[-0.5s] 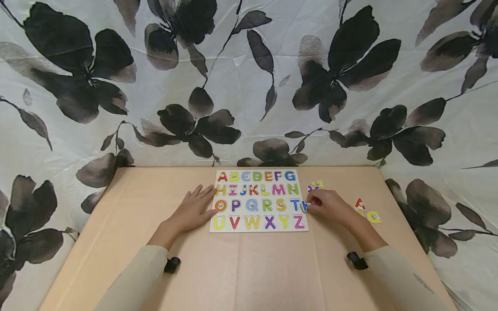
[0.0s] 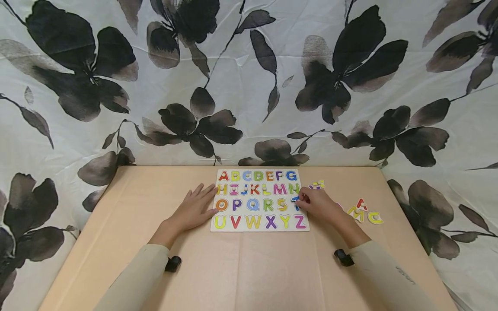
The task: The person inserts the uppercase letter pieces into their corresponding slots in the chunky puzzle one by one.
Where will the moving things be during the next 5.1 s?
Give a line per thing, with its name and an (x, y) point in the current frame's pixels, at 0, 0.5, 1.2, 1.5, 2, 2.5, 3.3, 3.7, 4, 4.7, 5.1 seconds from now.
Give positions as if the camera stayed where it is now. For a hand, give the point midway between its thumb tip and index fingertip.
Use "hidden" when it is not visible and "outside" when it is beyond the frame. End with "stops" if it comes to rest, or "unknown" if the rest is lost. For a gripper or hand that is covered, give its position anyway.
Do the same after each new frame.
yellow letter U piece: (375, 218) (375, 218) (375, 218) (375, 218) (375, 219) (375, 221) (356, 210) (331, 199) (306, 198) (254, 205) (226, 214)
right hand: (298, 204) (294, 206) (304, 205) (321, 203) (355, 207) (375, 221) (359, 212) (333, 202) (307, 200) (253, 206) (224, 215)

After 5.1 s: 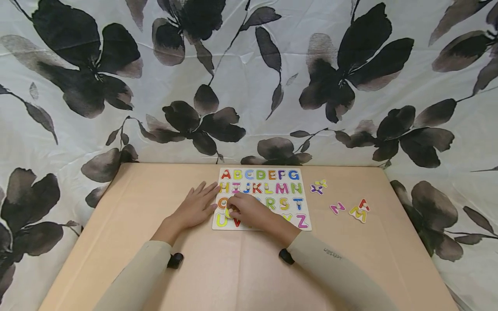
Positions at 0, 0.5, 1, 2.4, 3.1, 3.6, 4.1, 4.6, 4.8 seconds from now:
yellow letter U piece: (229, 212) (219, 217) stops
right hand: (227, 213) (218, 219) (218, 221) (219, 219) (251, 205) (298, 200) (337, 199) (368, 200) (368, 204)

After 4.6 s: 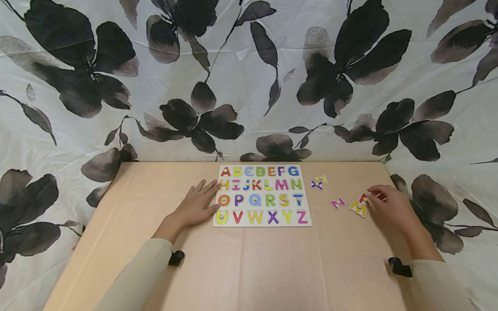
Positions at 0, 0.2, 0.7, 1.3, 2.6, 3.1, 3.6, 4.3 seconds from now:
red letter V piece: (363, 200) (364, 200) (362, 198) (333, 189) (238, 214) (235, 215) stops
right hand: (367, 195) (367, 198) (365, 199) (334, 193) (237, 212) (233, 215) (233, 218) (263, 210)

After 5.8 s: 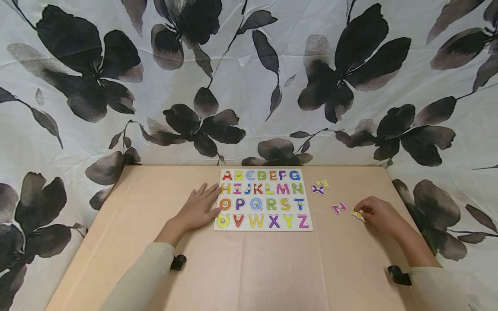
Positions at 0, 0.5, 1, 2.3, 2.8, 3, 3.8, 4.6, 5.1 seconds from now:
yellow letter W piece: (359, 214) (355, 212) (333, 208) (263, 215) (252, 219) stops
right hand: (360, 215) (357, 213) (336, 209) (265, 217) (253, 222) (253, 223) (262, 218) (314, 196) (317, 187)

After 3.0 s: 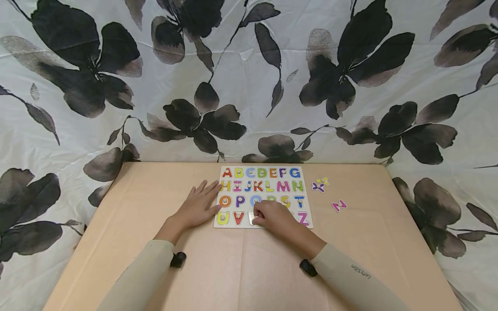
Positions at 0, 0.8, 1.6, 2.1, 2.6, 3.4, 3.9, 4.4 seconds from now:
purple letter X piece: (318, 187) (318, 187) (316, 184) (316, 185) (315, 186) (298, 197) (280, 210) (274, 218)
right hand: (253, 221) (263, 216) (314, 194) (318, 185) (317, 187) (297, 198) (280, 211) (273, 219)

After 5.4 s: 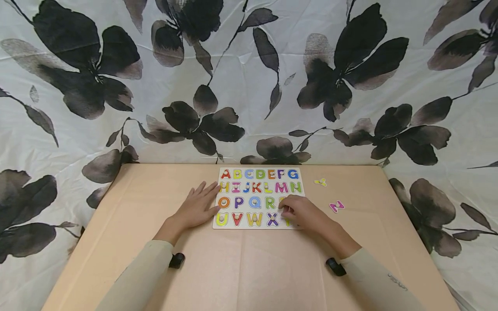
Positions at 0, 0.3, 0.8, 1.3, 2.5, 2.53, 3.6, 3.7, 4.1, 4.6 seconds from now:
yellow-green letter Y piece: (321, 181) (321, 181) (321, 182) (319, 182) (297, 197) (296, 199) (287, 218) stops
right hand: (280, 213) (298, 208) (322, 186) (319, 182) (296, 200) (295, 201) (285, 221) (287, 221) (312, 212) (337, 207)

